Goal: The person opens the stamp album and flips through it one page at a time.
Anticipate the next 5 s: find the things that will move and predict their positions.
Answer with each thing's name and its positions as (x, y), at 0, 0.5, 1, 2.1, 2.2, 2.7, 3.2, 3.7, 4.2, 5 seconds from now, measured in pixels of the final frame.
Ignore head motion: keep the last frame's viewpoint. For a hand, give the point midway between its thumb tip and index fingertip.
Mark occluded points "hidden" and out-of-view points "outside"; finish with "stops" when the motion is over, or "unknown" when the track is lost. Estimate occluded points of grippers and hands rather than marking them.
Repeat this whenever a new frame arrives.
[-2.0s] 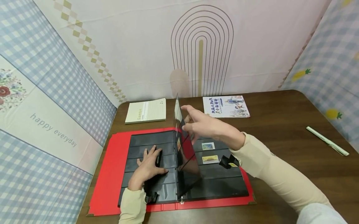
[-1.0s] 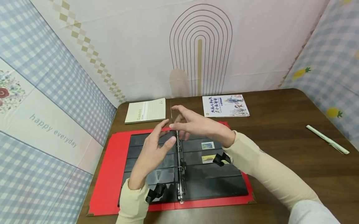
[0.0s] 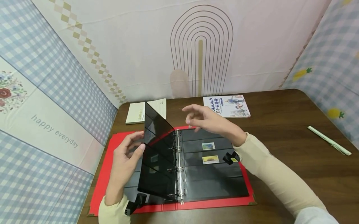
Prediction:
black stamp album page: (159, 156) (152, 157) (148, 162) (148, 167) (149, 167) stops
left hand: (146, 139) (133, 145) (125, 152) (123, 164) (124, 165) (127, 168) (130, 168) (131, 161) (149, 150) (163, 157)
right hand: (185, 117) (197, 118) (206, 118) (216, 131) (216, 132) (218, 137) (218, 140) stops

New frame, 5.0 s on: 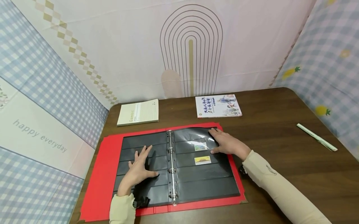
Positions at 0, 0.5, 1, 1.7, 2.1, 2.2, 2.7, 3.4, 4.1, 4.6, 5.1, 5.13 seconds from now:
black album page with blue and yellow stamps: (204, 162) (204, 162) (204, 162) (204, 161) (204, 160) (204, 160) (204, 159) (202, 155) (197, 152) (191, 151) (185, 151) (184, 151)
right hand: (211, 140) (210, 140) (213, 136) (216, 137) (226, 137) (227, 139) (226, 140) (220, 131) (211, 124) (199, 119) (189, 117) (188, 117)

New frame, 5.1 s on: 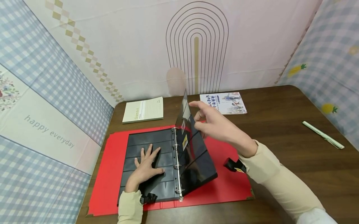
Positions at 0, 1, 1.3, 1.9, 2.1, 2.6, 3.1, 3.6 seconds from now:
black album page with blue and yellow stamps: (191, 147) (180, 148) (179, 148) (169, 151) (168, 151) (161, 151) (152, 155) (147, 158)
right hand: (194, 114) (176, 113) (175, 115) (164, 120) (162, 121) (169, 121) (179, 123) (189, 122)

